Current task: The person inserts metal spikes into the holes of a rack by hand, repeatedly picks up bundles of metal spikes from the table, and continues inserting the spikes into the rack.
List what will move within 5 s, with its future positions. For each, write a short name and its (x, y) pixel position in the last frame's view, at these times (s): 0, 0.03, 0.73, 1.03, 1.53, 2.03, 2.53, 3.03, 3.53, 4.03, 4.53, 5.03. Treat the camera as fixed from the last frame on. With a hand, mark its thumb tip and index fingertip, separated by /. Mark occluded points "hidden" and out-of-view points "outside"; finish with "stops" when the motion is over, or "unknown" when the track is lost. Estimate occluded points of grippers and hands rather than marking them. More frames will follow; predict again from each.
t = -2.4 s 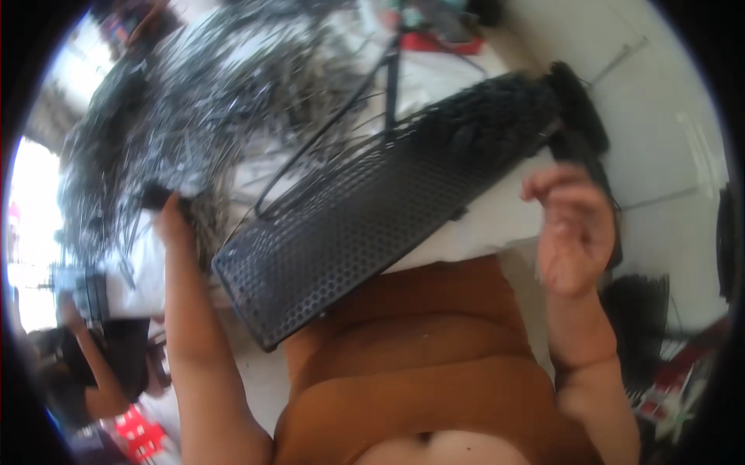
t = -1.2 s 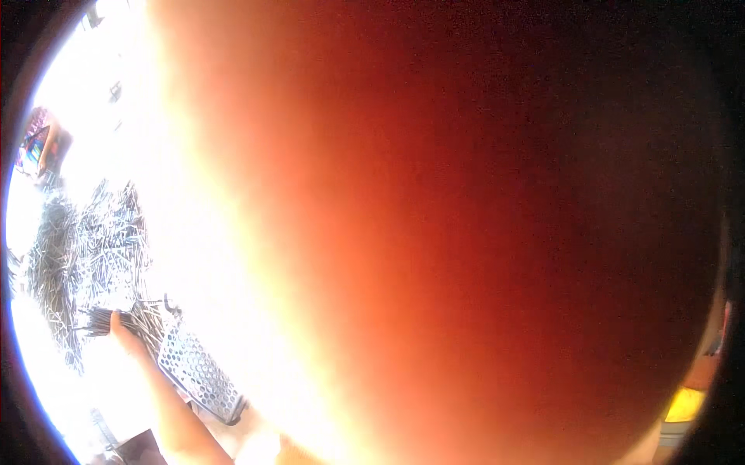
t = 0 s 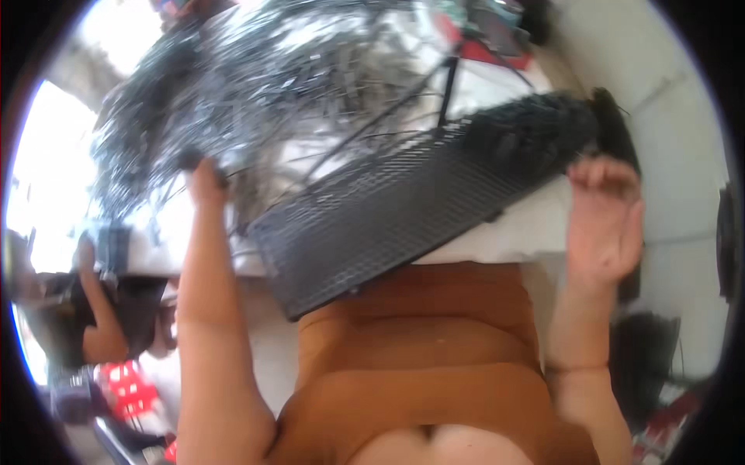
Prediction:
large bundle of metal spikes: (198, 163) (214, 154) (166, 211) (165, 200) (174, 199) (197, 209) (181, 190) (275, 242) (402, 301) (382, 277) (393, 284) (389, 315)
single metal spike: hidden hidden hidden hidden hidden hidden hidden hidden (446, 290) (539, 157) hidden hidden
left hand: (225, 157)/(219, 154) (223, 148)/(217, 147) (185, 195)/(166, 198) (181, 195)/(166, 193) (193, 193)/(183, 189) (195, 224)/(192, 215) (203, 195)/(208, 191) (429, 370)/(446, 341) (425, 323)/(426, 313) (409, 298)/(406, 289) (420, 302)/(421, 291) (415, 344)/(421, 327)
right hand: (651, 211)/(625, 161) (621, 212)/(601, 184) (552, 198)/(568, 168) (545, 192)/(576, 167) (553, 190)/(565, 168) (571, 184)/(589, 163) (572, 211)/(580, 192) (401, 355)/(399, 346) (441, 296)/(433, 277) (541, 147)/(552, 125) (439, 278)/(434, 265) (404, 317)/(399, 301)

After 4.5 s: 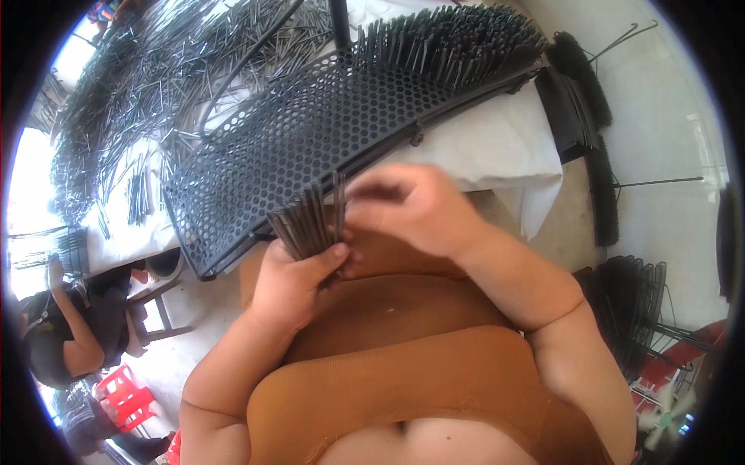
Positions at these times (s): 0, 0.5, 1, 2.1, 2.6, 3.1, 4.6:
large bundle of metal spikes: (307, 227) (306, 263) (306, 262) (312, 262) (305, 257) (293, 258) (300, 253)
small bunch of metal spikes: hidden hidden hidden (349, 263) (348, 261) (384, 260) (459, 64)
left hand: (340, 245)/(343, 232) (342, 296)/(349, 275) (333, 284)/(341, 261) (339, 285)/(347, 268) (339, 282)/(342, 263) (328, 278)/(332, 271) (332, 275)/(336, 271)
right hand: (358, 214)/(351, 199) (319, 264)/(313, 245) (328, 254)/(314, 221) (343, 251)/(330, 229) (342, 239)/(327, 224) (380, 214)/(366, 216) (491, 51)/(482, 41)

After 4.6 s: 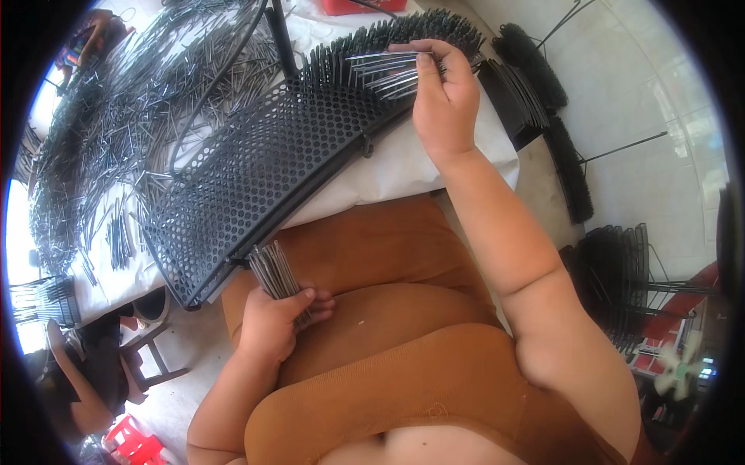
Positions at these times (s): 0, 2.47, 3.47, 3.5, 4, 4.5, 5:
small bunch of metal spikes: (393, 73) (350, 83) hidden hidden hidden hidden hidden
right hand: (422, 55)/(412, 48) (369, 68)/(360, 63) (336, 60)/(329, 55) (339, 62)/(334, 58) (355, 54)/(367, 46) (374, 58)/(381, 51) (386, 75)/(380, 68)

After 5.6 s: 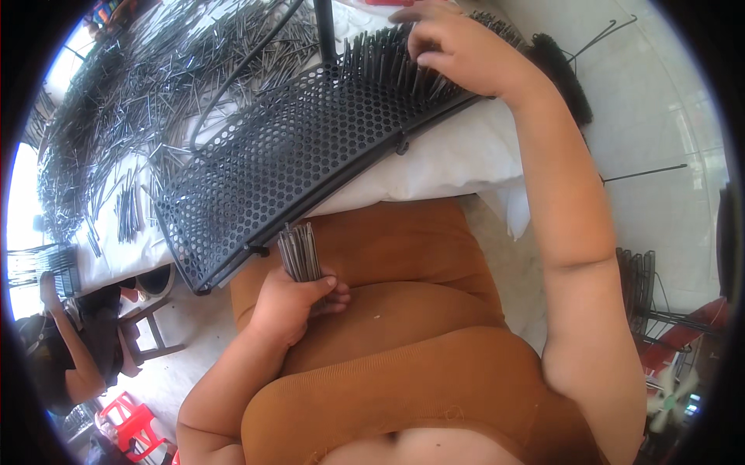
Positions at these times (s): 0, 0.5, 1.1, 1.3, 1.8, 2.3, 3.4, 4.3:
small bunch of metal spikes: hidden hidden hidden hidden hidden (329, 251) (358, 61) (339, 58)
right hand: (420, 61)/(420, 55) (463, 71)/(452, 51) (444, 74)/(437, 59) (445, 66)/(439, 49) (427, 101)/(425, 93) (321, 244)/(308, 225) (378, 56)/(378, 46) (336, 34)/(341, 30)

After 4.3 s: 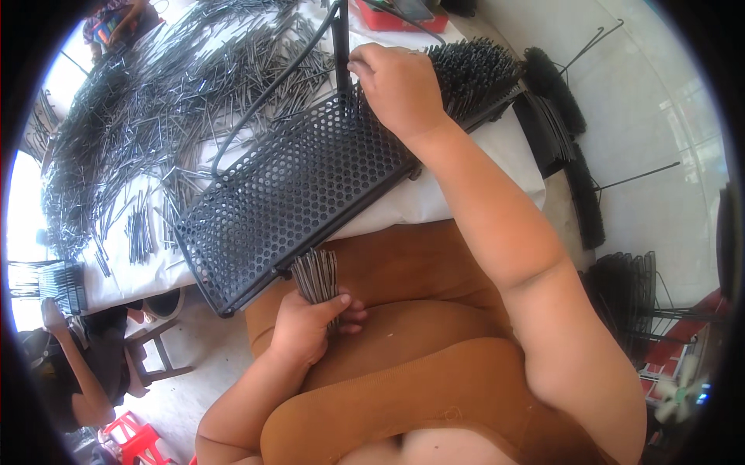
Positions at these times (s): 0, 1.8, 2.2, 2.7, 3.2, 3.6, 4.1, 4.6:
large bundle of metal spikes: (317, 279) (318, 269) (313, 272) (304, 282) (297, 281) (292, 273) stops
small bunch of metal spikes: hidden hidden hidden hidden (354, 254) (448, 103) (437, 111) (428, 109)
left hand: (345, 296)/(346, 293) (339, 295)/(348, 257) (329, 287)/(344, 262) (331, 303)/(340, 283) (333, 301)/(341, 287) (326, 295)/(334, 289) stops
right hand: (352, 65)/(356, 61) (327, 260)/(315, 255) (317, 266)/(307, 261) (319, 270)/(301, 244) (346, 220)/(335, 217) (473, 93)/(466, 80) (454, 100)/(452, 89) (446, 98)/(436, 88)

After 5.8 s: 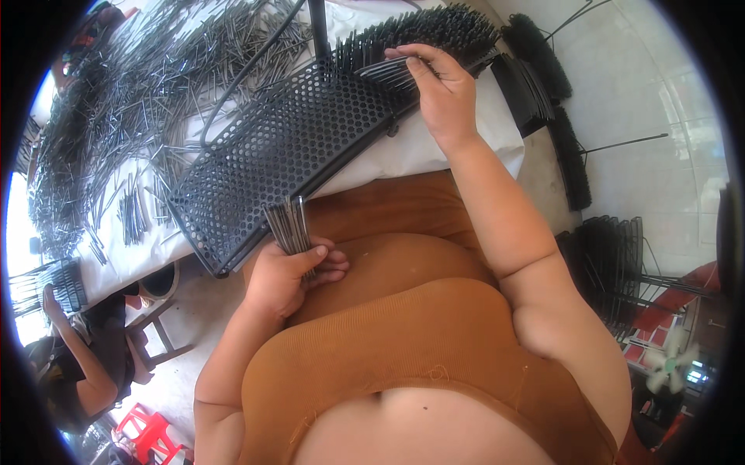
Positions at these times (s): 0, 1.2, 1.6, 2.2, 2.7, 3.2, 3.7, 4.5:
large bundle of metal spikes: (290, 229) (289, 229) (290, 227) (304, 232) (291, 229) (277, 224) stops
small bunch of metal spikes: hidden hidden hidden hidden (317, 219) (326, 114) (342, 63) (327, 68)
left hand: (321, 247)/(327, 245) (321, 247)/(326, 245) (320, 242)/(327, 241) (331, 245)/(348, 238) (318, 236)/(332, 228) (302, 234)/(314, 228) stops
right hand: (407, 59)/(395, 50) (386, 55)/(376, 32) (413, 62)/(414, 36) (308, 227)/(296, 215) (315, 203)/(298, 184) (354, 87)/(346, 77) (361, 56)/(361, 47) (338, 59)/(335, 50)

